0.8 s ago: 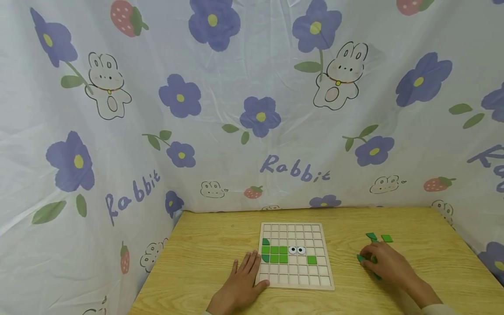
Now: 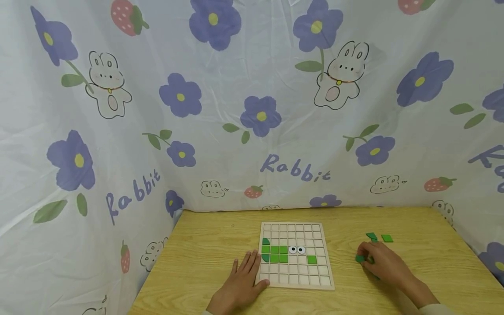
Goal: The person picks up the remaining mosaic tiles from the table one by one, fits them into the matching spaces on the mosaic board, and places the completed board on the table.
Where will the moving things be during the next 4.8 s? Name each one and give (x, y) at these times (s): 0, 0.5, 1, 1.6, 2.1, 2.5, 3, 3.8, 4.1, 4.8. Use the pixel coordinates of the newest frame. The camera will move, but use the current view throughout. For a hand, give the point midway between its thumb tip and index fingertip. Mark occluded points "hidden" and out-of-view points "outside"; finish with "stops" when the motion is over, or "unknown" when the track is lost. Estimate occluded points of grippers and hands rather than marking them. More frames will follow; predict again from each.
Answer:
dark green quarter-circle tile: (360, 259) (359, 258) (352, 252) (333, 246) (322, 245) (319, 249) stops
right hand: (350, 260) (346, 255) (340, 249) (322, 242) (313, 240) (310, 242) (311, 246) (311, 247) (312, 245) (331, 240)

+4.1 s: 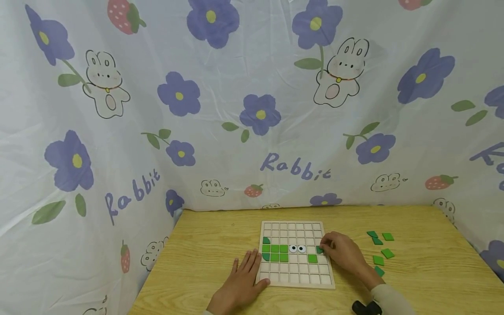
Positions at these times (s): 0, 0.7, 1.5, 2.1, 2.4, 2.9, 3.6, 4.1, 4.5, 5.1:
dark green quarter-circle tile: (377, 242) (377, 242) (377, 242) (376, 241) (377, 240) (378, 241) (376, 239) (369, 236) (357, 238) (337, 243)
right hand: (312, 244) (331, 239) (365, 237) (366, 240) (367, 240) (367, 240) (364, 240) (356, 234) (344, 236) (326, 240)

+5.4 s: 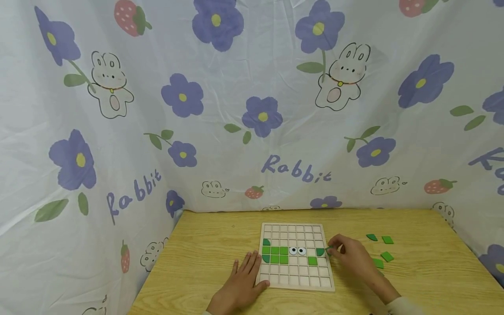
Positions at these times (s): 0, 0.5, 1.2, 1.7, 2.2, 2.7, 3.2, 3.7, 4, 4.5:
dark green quarter-circle tile: (328, 250) (324, 258) stops
right hand: (319, 247) (313, 253) (312, 255) (313, 257) (314, 254) (336, 243) (358, 234) (371, 233) stops

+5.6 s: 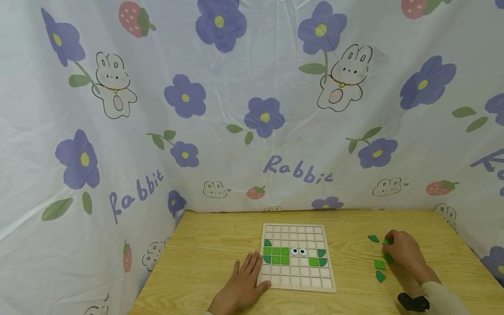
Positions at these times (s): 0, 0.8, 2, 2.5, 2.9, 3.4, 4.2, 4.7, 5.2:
light green square tile: (387, 242) (387, 242) (366, 231) (355, 232) (344, 235) (332, 236) (316, 248) (312, 253) (313, 253)
right hand: (375, 241) (374, 237) (353, 231) (343, 231) (333, 234) (321, 238) (306, 249) stops

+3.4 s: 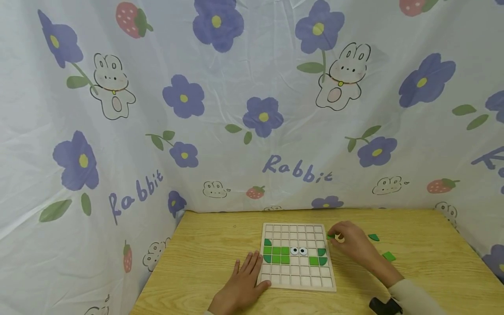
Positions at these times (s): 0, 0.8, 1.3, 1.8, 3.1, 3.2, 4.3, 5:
light green square tile: (332, 235) (316, 247) (312, 253) stops
right hand: (320, 237) (306, 248) (303, 251) (303, 251) (319, 244) (326, 243) (363, 242) (374, 248)

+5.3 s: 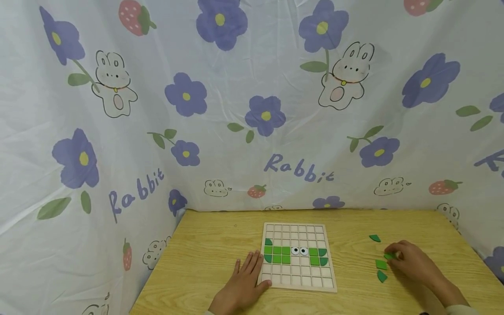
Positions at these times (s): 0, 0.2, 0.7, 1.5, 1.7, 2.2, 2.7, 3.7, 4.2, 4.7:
light green square tile: (391, 255) (391, 255) (392, 256) (387, 251) (383, 247) (371, 240) (358, 238) (334, 240) (322, 242) (313, 246)
right hand: (376, 255) (378, 254) (380, 254) (374, 248) (369, 246) (359, 241) (347, 238) (324, 237) (313, 241) (305, 248)

